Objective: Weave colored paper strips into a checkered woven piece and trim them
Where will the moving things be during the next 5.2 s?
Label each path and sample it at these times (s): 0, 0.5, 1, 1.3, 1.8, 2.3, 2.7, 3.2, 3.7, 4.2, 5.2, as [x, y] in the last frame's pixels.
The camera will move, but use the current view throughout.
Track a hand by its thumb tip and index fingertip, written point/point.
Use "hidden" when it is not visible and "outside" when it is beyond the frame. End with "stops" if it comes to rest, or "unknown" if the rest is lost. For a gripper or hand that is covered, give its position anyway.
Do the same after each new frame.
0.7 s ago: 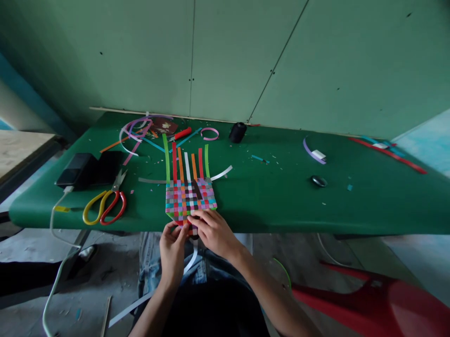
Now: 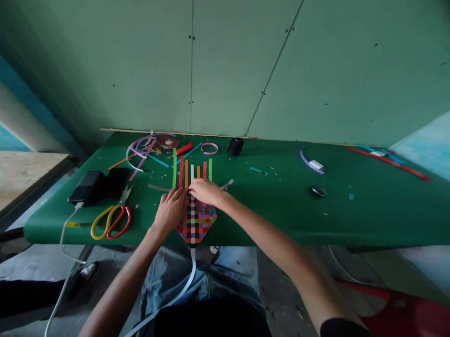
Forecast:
left hand: [187, 199]/[191, 191] [185, 198]/[190, 190] [181, 197]/[188, 189] [182, 197]/[187, 189] [184, 202]/[186, 192] [179, 185]/[184, 185] [184, 187]/[184, 187] [185, 194]/[184, 188] [184, 205]/[184, 187] [183, 212]/[185, 187] [186, 212]/[186, 187]
right hand: [190, 190]/[188, 190] [190, 198]/[185, 191] [189, 195]/[184, 189] [189, 198]/[184, 190] [187, 202]/[185, 191] [187, 202]/[185, 191] [188, 192]/[188, 196] [189, 196]/[187, 195] [186, 203]/[185, 192] [185, 211]/[184, 191] [185, 214]/[185, 186]

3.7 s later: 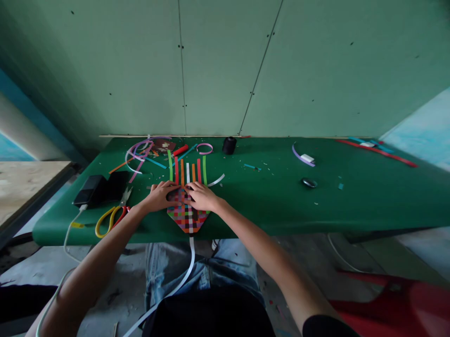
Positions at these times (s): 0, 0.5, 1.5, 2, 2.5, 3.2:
left hand: [182, 203]/[182, 186] [181, 210]/[182, 186] [184, 209]/[183, 186] [184, 198]/[188, 191] [186, 200]/[188, 192] [193, 223]/[197, 216]
right hand: [184, 201]/[183, 191] [183, 209]/[182, 190] [183, 211]/[182, 185] [191, 175]/[188, 178] [191, 190]/[189, 190] [192, 192]/[189, 188]

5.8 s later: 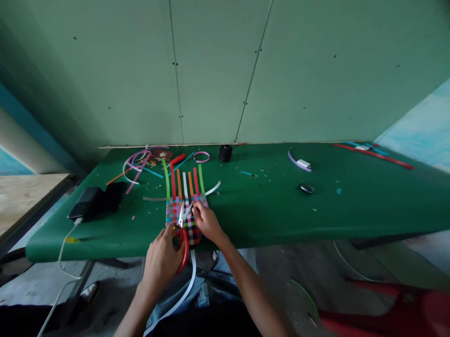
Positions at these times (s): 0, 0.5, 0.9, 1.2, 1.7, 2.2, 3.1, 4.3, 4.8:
scissors with yellow and red handles: [179, 236] [188, 228] [189, 227] [189, 226] [190, 226] [188, 225] [186, 223] [172, 224] [170, 223]
left hand: [181, 237]/[178, 225] [190, 226]/[187, 223] [191, 226]/[188, 223] [193, 224]/[188, 221] [191, 224]/[189, 224] [190, 223]/[189, 225] [189, 221]/[187, 223] [176, 225]/[177, 215] [174, 223]/[176, 221]

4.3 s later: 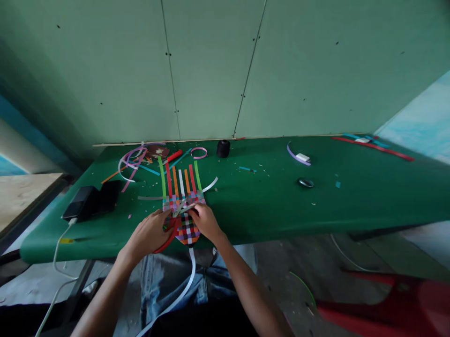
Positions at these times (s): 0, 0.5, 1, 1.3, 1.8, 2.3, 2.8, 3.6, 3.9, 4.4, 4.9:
scissors with yellow and red handles: [168, 223] [166, 221] [165, 221] [164, 221] [164, 220] [164, 219] [164, 220] [165, 219] [165, 219] [164, 220] [137, 223]
left hand: [173, 223]/[174, 213] [170, 221]/[173, 219] [169, 222]/[170, 222] [165, 222]/[169, 223] [167, 220]/[171, 219] [164, 221]/[173, 215] [163, 223]/[172, 220] [169, 220]/[178, 213] [171, 219]/[178, 215] [165, 220]/[171, 220] unknown
right hand: [189, 209]/[185, 211] [188, 210]/[191, 202] [189, 211]/[192, 196] [190, 211]/[192, 194] [190, 211]/[193, 193] [190, 211]/[194, 192] [190, 211]/[194, 193] [190, 212]/[195, 192] [189, 213]/[195, 192] [189, 212]/[196, 191] [188, 211]/[185, 207]

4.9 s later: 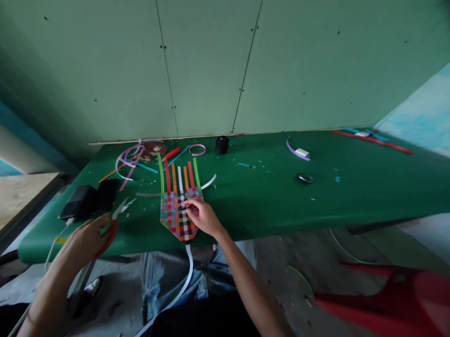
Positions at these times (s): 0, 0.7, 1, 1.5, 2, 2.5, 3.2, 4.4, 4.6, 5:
scissors with yellow and red handles: [136, 222] [95, 228] stops
right hand: [187, 209]/[183, 205] [188, 203]/[186, 203] [189, 201]/[187, 202] [194, 205]/[187, 205] [188, 198]/[190, 191] [189, 189]/[189, 188] [190, 193]/[189, 196] [188, 194]/[189, 197] [188, 195]/[189, 198] [190, 192]/[189, 195]

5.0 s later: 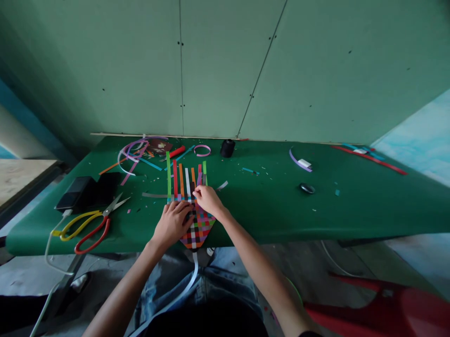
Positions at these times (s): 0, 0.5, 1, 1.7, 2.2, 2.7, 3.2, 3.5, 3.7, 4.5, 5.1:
left hand: [192, 215]/[195, 208] [192, 215]/[195, 208] [192, 215]/[194, 207] [192, 214]/[193, 204] [190, 213]/[193, 203] [187, 213]/[192, 203] [187, 204]/[196, 196] [191, 202]/[196, 197] [188, 204]/[195, 196] [189, 218]/[192, 206] [189, 218]/[192, 207]
right hand: [195, 192]/[193, 195] [194, 191]/[193, 196] [194, 194]/[193, 198] [194, 205]/[193, 203] [196, 207]/[196, 209] [198, 225]/[196, 227] [195, 229]/[194, 228] [196, 222]/[195, 223] [195, 215]/[197, 212] [195, 201]/[199, 197] [194, 203]/[193, 204]

